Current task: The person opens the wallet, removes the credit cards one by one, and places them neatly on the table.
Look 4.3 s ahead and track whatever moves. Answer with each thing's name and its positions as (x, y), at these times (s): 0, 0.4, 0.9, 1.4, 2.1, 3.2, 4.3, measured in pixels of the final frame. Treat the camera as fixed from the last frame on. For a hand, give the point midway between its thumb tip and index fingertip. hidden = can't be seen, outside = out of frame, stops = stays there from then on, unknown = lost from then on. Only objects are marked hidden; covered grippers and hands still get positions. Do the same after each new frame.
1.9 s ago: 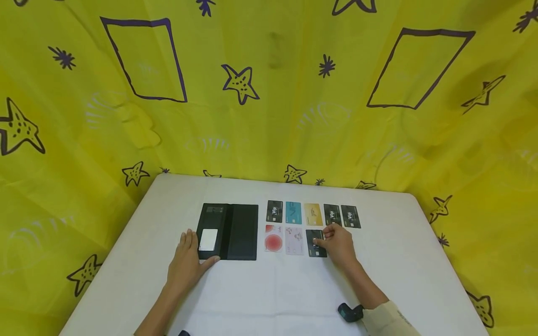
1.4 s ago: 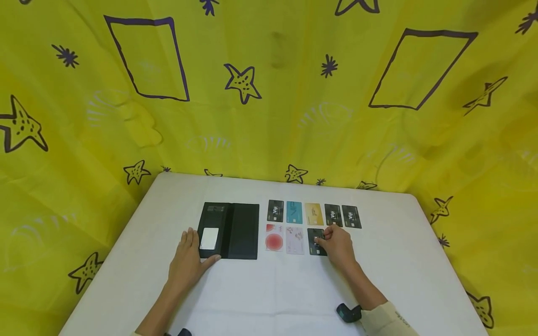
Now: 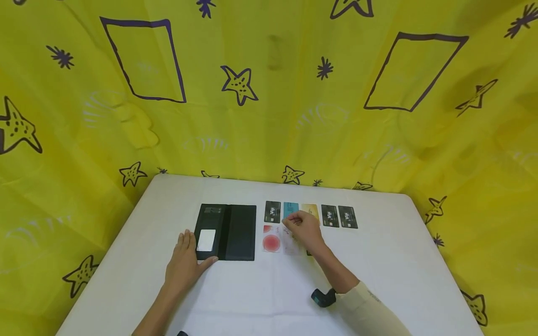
right hand: (290, 222) (275, 216) (255, 212) (238, 214) (224, 213) stops

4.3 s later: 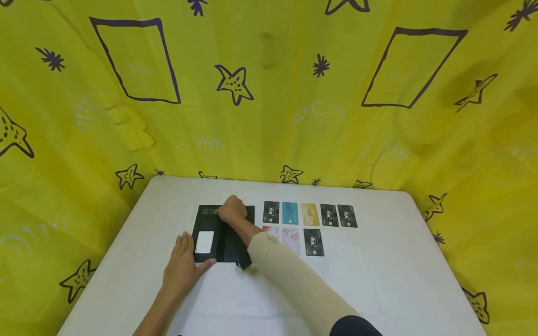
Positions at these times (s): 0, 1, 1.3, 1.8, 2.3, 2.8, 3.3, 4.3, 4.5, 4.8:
black VIP card: (210, 212) (211, 208) (212, 205) (217, 196) (218, 205) (226, 221) (239, 234) (274, 250) (282, 253) (296, 254)
right hand: (222, 213) (220, 203) (221, 199) (228, 184) (227, 192) (234, 206) (247, 219) (283, 235) (291, 238) (306, 240)

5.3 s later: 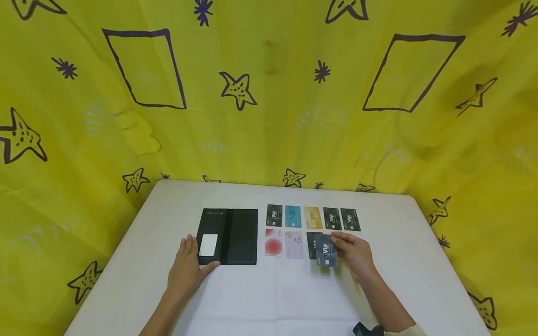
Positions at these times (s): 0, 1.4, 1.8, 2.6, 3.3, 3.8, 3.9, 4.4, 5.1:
black VIP card: (325, 250) (338, 246) stops
right hand: (336, 237) (347, 240) (345, 242) (345, 242) (325, 236) (303, 232) (299, 231) (282, 229) (255, 221)

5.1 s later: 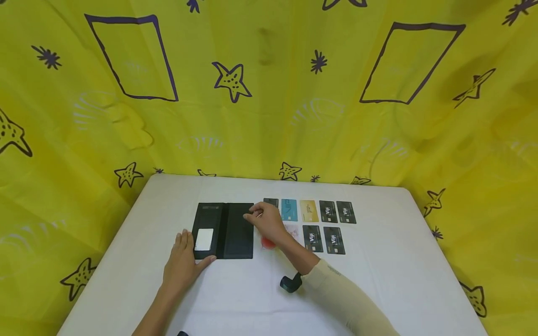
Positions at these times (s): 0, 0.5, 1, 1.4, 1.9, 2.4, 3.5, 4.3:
black VIP card: (211, 207) (211, 207) (211, 207) (211, 207) (211, 207) (210, 208) (211, 202) (213, 189)
right hand: (251, 215) (234, 213) (224, 215) (221, 213) (219, 212) (222, 208) (221, 199) (226, 182)

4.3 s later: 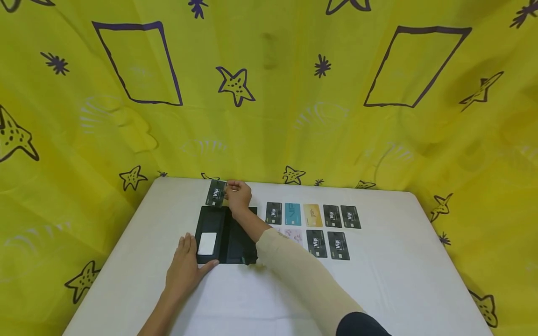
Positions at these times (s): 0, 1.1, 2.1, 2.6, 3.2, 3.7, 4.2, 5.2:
black VIP card: (216, 193) (230, 226) (264, 245) (294, 245) (337, 239) (357, 239) (360, 245) (357, 246)
right hand: (229, 185) (240, 213) (274, 233) (304, 233) (345, 228) (366, 229) (372, 236) (365, 240)

